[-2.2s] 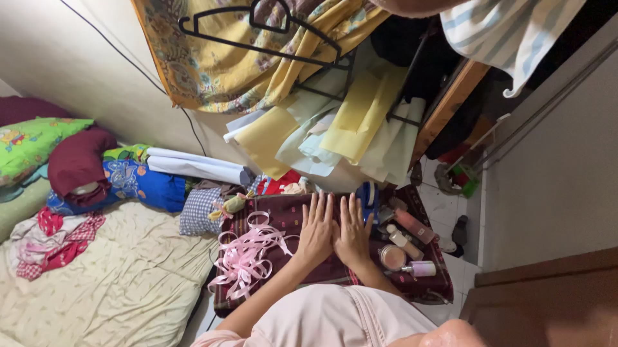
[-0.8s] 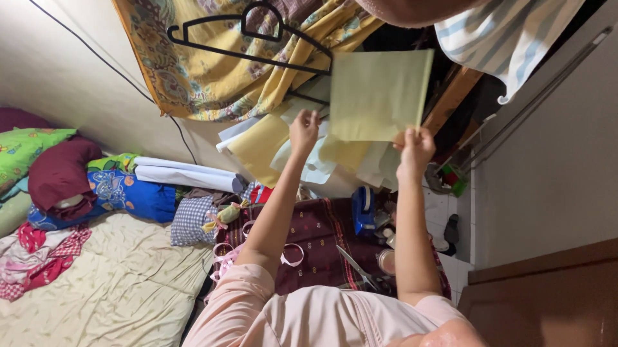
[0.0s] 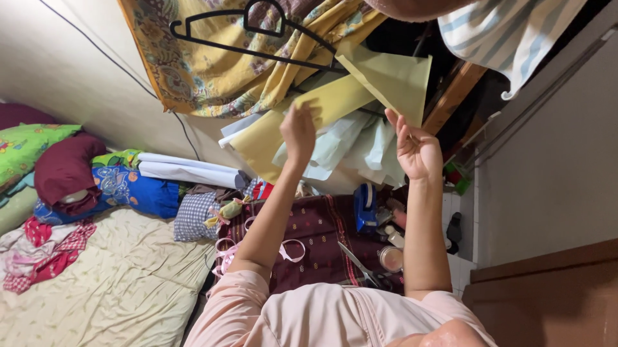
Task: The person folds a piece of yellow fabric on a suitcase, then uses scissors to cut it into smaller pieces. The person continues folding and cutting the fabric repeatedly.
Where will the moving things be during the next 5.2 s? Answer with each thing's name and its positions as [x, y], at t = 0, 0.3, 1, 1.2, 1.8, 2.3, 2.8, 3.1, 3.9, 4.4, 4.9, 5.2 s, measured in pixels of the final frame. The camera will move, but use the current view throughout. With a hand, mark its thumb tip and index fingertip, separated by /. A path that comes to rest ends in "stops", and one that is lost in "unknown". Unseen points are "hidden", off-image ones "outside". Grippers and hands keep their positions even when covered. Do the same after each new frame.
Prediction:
yellow fabric square: [391, 82] [360, 100] [324, 218] [317, 241] [316, 254] [316, 248] [313, 255] [313, 255] [320, 236] [318, 229] [310, 227] [310, 226]
left hand: [308, 108]/[310, 102] [344, 149]/[362, 137] [306, 219]/[304, 215] [299, 247]/[298, 250] [299, 258]/[299, 264] [320, 262]/[308, 239] [311, 261]/[299, 238] [300, 255]/[282, 235] [285, 216]/[286, 218] [294, 225]/[295, 222] stops
right hand: [411, 125]/[399, 111] [381, 146]/[376, 129] [347, 223]/[345, 213] [345, 234]/[348, 235] [305, 260]/[304, 238] [306, 265]/[303, 241] [316, 256]/[320, 233] [321, 249]/[328, 226] [355, 221]/[351, 219] [355, 213]/[352, 214] [370, 278]/[378, 269] [371, 284]/[378, 276]

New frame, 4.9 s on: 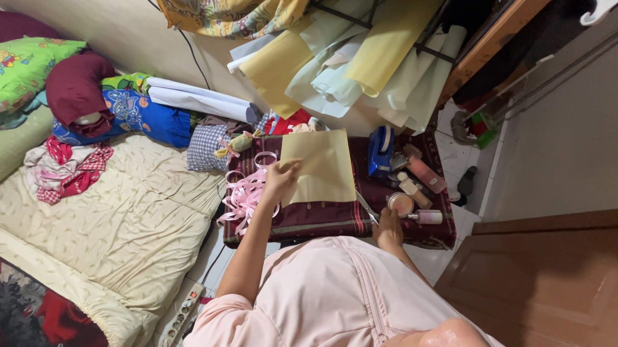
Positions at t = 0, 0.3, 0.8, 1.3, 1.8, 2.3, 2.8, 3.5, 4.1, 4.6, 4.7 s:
yellow fabric square: [318, 168] [317, 167] [306, 165] [306, 176] [305, 175] [309, 169] [318, 162] [344, 165] [334, 178] [329, 163] [322, 165]
black-handled scissors: [372, 214] [372, 215] [363, 193] [359, 165] [352, 165] [379, 147] [377, 152] [386, 145] [372, 146] [365, 154] [344, 161]
left hand: [299, 164]/[303, 162] [297, 166]/[300, 163] [286, 164]/[285, 160] [287, 174]/[290, 168] [282, 173]/[286, 169] [267, 168]/[270, 169] [272, 156]/[270, 156] [312, 182]/[312, 154] [324, 178]/[325, 163] [305, 163]/[308, 162] [311, 161]/[314, 160]
right hand: [374, 224]/[384, 215] [375, 229]/[383, 223] [350, 208]/[369, 199] [343, 174]/[357, 174] [345, 169]/[356, 167] [358, 165]/[364, 159] [364, 162]/[376, 160] [366, 162]/[371, 157] [358, 164]/[368, 158] [358, 157]/[369, 154] [343, 164]/[354, 162]

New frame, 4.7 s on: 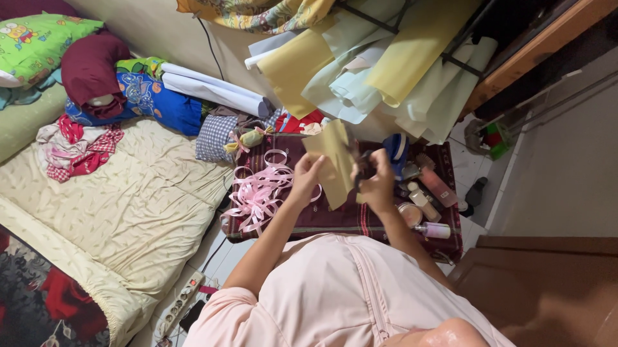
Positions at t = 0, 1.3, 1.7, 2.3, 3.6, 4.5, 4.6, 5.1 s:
yellow fabric square: [333, 164] [340, 175] [339, 170] [306, 149] [337, 171] [341, 178] [341, 177] [339, 160]
black-handled scissors: [357, 162] [380, 157] [388, 152] [351, 185] [357, 204] stops
left hand: [322, 158]/[325, 158] [332, 150]/[333, 150] [337, 158]/[334, 149] [304, 145]/[304, 143] [322, 141]/[321, 144] [340, 133]/[340, 126] [341, 128]/[341, 124] [331, 113]/[333, 109]
right hand: [355, 165]/[366, 163] [357, 162]/[372, 159] [366, 153]/[382, 151] [350, 200]/[371, 189] [357, 141]/[356, 142] [343, 133]/[342, 139] [343, 131]/[343, 137] [354, 143]/[350, 146]

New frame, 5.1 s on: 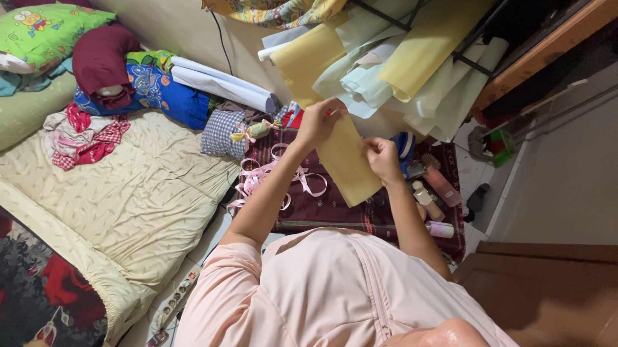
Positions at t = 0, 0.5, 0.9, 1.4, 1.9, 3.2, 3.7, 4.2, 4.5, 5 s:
yellow fabric square: [346, 159] [337, 152] [338, 152] [338, 152] [346, 160] [340, 154] [351, 178] [344, 175] [344, 174] [354, 173]
left hand: [340, 113]/[343, 108] [329, 107]/[329, 102] [322, 100]/[325, 101] [339, 148]/[341, 146] [334, 146]/[332, 148] [328, 137]/[313, 124] [344, 153]/[344, 151] [334, 150]/[335, 148] [333, 151]/[333, 149] [330, 154]/[329, 155]
right hand: [361, 143]/[357, 146] [369, 161]/[364, 165] [371, 168]/[368, 168] [357, 163]/[356, 161] [363, 142]/[361, 141] [356, 154]/[355, 159] [351, 156]/[352, 157] [366, 153]/[365, 154] [373, 151]/[372, 154] [384, 145]/[383, 144]

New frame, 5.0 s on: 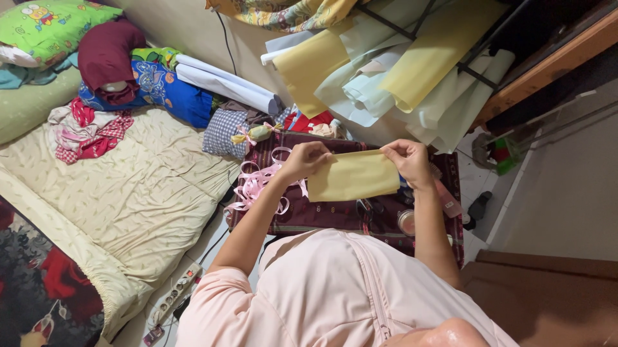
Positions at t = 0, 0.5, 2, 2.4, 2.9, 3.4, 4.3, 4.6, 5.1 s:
yellow fabric square: [353, 175] [355, 182] [352, 176] [355, 176] [357, 182] [346, 176] [339, 181] [341, 177] [350, 184]
left hand: [330, 157]/[329, 158] [313, 167]/[313, 169] [334, 173]/[334, 170] [334, 155]/[339, 159] [348, 164]/[348, 159] [338, 159]/[338, 154] [333, 158]/[336, 156] [330, 154]/[334, 151] [341, 165]/[338, 160]
right hand: [384, 149]/[383, 148] [381, 155]/[380, 156] [367, 174]/[363, 169] [379, 164]/[373, 162] [370, 161]/[367, 151] [367, 159]/[367, 148] [360, 167]/[368, 165] [358, 161]/[358, 153] [355, 157]/[353, 155]

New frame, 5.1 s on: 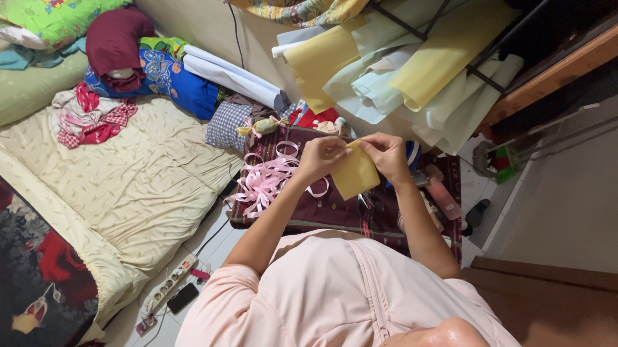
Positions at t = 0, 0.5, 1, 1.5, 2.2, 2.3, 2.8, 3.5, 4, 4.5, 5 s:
yellow fabric square: [354, 171] [351, 170] [350, 162] [355, 157] [352, 166] [353, 167] [365, 165] [349, 151] [351, 163] [361, 170] [364, 170]
left hand: [347, 151]/[344, 146] [344, 139]/[342, 135] [338, 134]/[334, 137] [338, 134]/[336, 137] [338, 145]/[342, 147] [335, 147]/[340, 149] [336, 159]/[346, 140] [333, 146]/[336, 146] [348, 154]/[353, 150] [343, 150]/[355, 153] [352, 160]/[358, 154]
right hand: [361, 144]/[359, 143] [355, 141]/[355, 141] [370, 146]/[372, 148] [379, 134]/[377, 138] [371, 142]/[370, 144] [371, 144]/[370, 146] [381, 144]/[377, 146] [369, 155]/[363, 157] [347, 166]/[354, 170] [348, 158]/[357, 156] [357, 150]/[359, 151]

